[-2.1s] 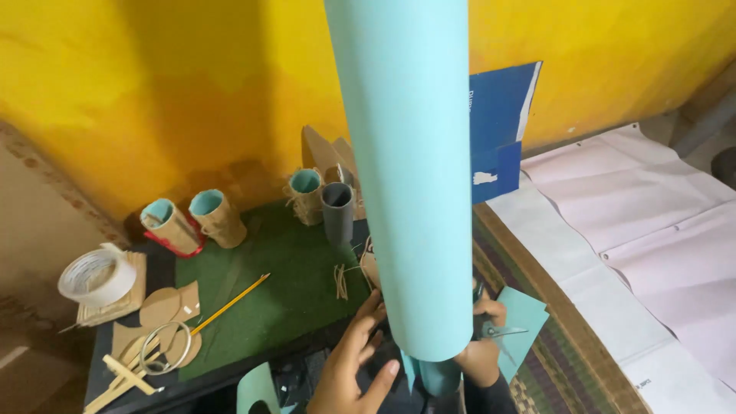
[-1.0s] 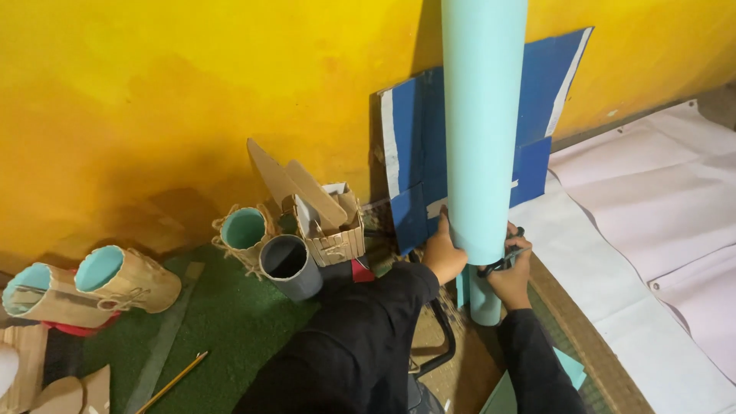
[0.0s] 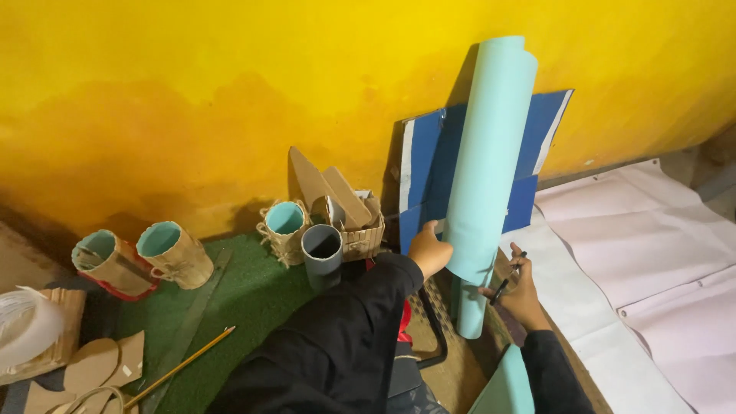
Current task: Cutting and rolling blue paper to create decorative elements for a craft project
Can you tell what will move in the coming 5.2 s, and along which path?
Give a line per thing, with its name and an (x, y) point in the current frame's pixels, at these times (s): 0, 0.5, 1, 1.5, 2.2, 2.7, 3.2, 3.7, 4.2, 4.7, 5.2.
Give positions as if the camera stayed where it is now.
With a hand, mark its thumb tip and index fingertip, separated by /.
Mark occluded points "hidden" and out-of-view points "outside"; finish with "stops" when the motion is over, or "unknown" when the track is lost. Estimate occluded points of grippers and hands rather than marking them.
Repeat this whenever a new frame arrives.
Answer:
large blue paper roll: (488, 178) (421, 236) stops
blue paper sheet: outside outside outside outside (327, 405) (366, 375) (284, 324) (229, 329) (244, 324) (249, 314) (251, 320)
green-handled scissors: (505, 283) (489, 277) outside outside (421, 412) (462, 394) (378, 312) (295, 336) (298, 333) (216, 359) (312, 298)
yellow and blue pencil: (182, 366) (182, 366) (182, 366) (182, 366) (182, 366) (250, 286) (161, 333) (127, 362) stops
left hand: (444, 253)/(436, 224) (328, 286)/(346, 247) outside outside outside/(192, 371) (191, 340)/(193, 333) (119, 383)/(111, 368) (215, 366)/(202, 345) (199, 371)/(192, 361) (217, 361)/(208, 348) (207, 358)/(204, 352)
right hand: (477, 288)/(514, 265) (464, 283)/(493, 262) outside/(325, 401) outside (390, 410)/(402, 405) (432, 382)/(444, 382) (349, 317)/(358, 311) (285, 327)/(293, 307) (312, 358)/(314, 321) (232, 384)/(236, 351) (326, 313)/(332, 298)

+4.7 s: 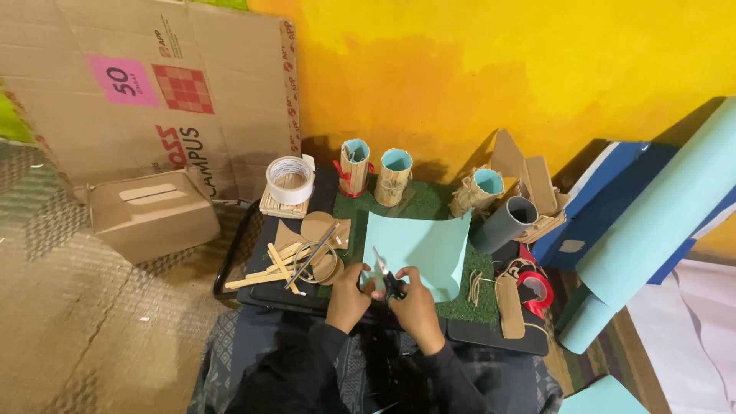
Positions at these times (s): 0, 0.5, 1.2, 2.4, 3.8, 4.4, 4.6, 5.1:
blue paper sheet: (416, 253) (417, 258) (420, 258) (423, 258) (429, 261) (437, 254) (440, 253) (443, 251)
green-handled scissors: (381, 277) (448, 265) (461, 271) stops
gray plastic tube: (505, 225) (505, 225) (499, 218) (369, 247) (377, 252) (415, 246) (428, 247) (437, 299)
left hand: (373, 281)/(367, 269) (367, 276)/(364, 271) (367, 274)/(359, 261) (357, 275)/(362, 263) (388, 275)/(365, 263) (420, 277)/(416, 262) (425, 300)/(428, 268) (425, 288)/(434, 278)
right hand: (387, 301)/(397, 278) (454, 282)/(463, 273) (485, 233)/(548, 218) (380, 237)/(397, 235) (392, 246)/(401, 241) (406, 255)/(415, 261) (417, 258)/(425, 262) (429, 263)/(433, 266)

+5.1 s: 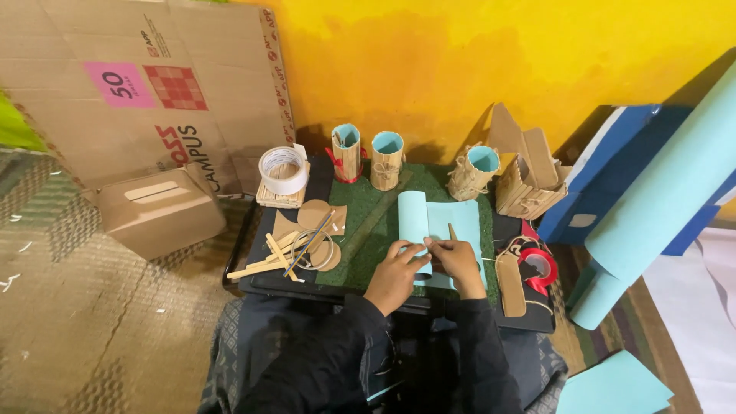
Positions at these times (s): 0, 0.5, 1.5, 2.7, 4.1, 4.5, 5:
green-handled scissors: (453, 237) (453, 237) (453, 237) (453, 237) (457, 253) (453, 252) (503, 247)
gray plastic tube: (422, 275) (416, 240) (412, 240) (419, 236) hidden hidden hidden
left hand: (418, 267)/(427, 257) (396, 267)/(415, 248) (390, 269)/(408, 244) (393, 270)/(417, 245) (430, 268)/(442, 255) (430, 268)/(441, 255) (418, 267)/(436, 256)
right hand: (426, 243)/(431, 247) (425, 267)/(422, 250) (418, 267)/(414, 251) (420, 259)/(413, 260) (473, 268)/(483, 258) (464, 262)/(481, 251) (519, 260)/(522, 254)

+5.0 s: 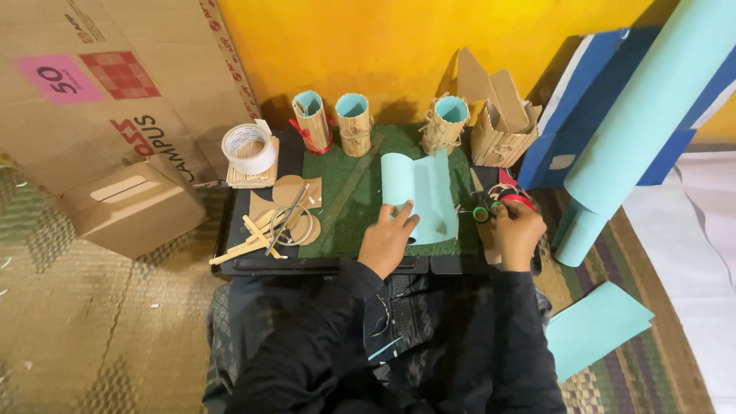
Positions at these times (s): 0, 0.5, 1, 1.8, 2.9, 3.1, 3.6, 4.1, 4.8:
blue paper sheet: (416, 195) (408, 196) (407, 192) (407, 193) (390, 195) (389, 193) (389, 186) (386, 194) (382, 195)
left hand: (399, 230)/(415, 217) (397, 228)/(413, 218) (397, 227)/(414, 216) (413, 225)/(416, 228) (390, 232)/(401, 235) (393, 228)/(398, 230) (389, 237)/(403, 217) (375, 215)/(367, 190) (367, 223)/(371, 204)
right hand: (499, 211)/(502, 205) (437, 218)/(459, 206) (428, 224)/(442, 205) (430, 233)/(441, 213) (413, 244)/(433, 221) (419, 241)/(432, 218) (409, 215)/(407, 206) (391, 218)/(396, 211) (391, 222)/(390, 219)

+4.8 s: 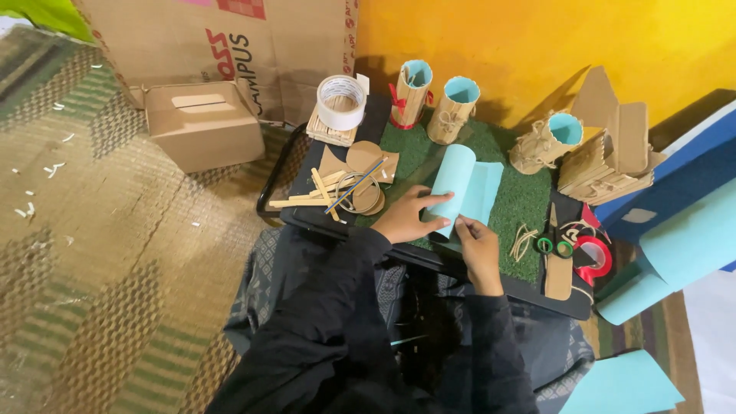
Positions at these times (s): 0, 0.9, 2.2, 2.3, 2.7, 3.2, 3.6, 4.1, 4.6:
yellow and blue pencil: (354, 185) (354, 185) (539, 250) (561, 273) (517, 231) (502, 232) stops
left hand: (445, 216)/(450, 197) (445, 227)/(451, 204) (453, 230)/(458, 208) (454, 229)/(457, 207) (455, 232)/(458, 207) (453, 227)/(451, 202) stops
right hand: (459, 220)/(457, 216) (457, 220)/(449, 217) (532, 242)/(548, 247) (552, 255)/(559, 257) (497, 222)/(514, 226) (480, 232)/(496, 228) (474, 231)/(489, 230) stops

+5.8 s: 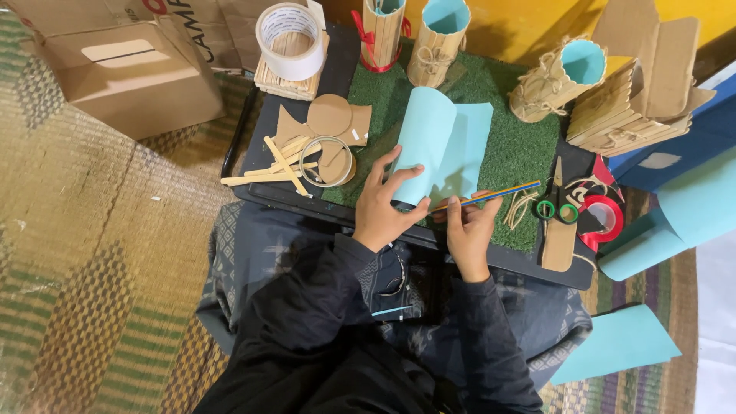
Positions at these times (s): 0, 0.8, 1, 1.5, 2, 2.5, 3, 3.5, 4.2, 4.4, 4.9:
blue paper sheet: (437, 148) (436, 146) (437, 146) (434, 150) (427, 152) (426, 150) (416, 160) (415, 158) (461, 166) (467, 161) (451, 153)
yellow and blue pencil: (484, 197) (481, 193) (496, 200) (530, 233) (516, 199) (603, 380) stops
gray plastic tube: (404, 206) (403, 204) (401, 202) (409, 154) (412, 165) (415, 155) (486, 155) (470, 163) (440, 155) (427, 154) (416, 152)
left hand: (429, 199)/(424, 168) (430, 197)/(424, 165) (427, 196)/(421, 164) (388, 168)/(379, 142) (396, 174)/(384, 143) (389, 171)/(382, 143) (372, 166)/(368, 140) (375, 170)/(374, 143) (395, 186)/(389, 148) (389, 182)/(391, 148) (385, 181)/(387, 155)
right hand: (457, 201)/(474, 197) (456, 198)/(475, 194) (472, 195)/(489, 192) (495, 193)/(509, 192) (486, 173)/(512, 159) (394, 210)/(433, 163) (491, 203)/(515, 174) (470, 219)/(484, 183) (437, 204)/(443, 169) (427, 205)/(431, 172) (424, 210)/(420, 177)

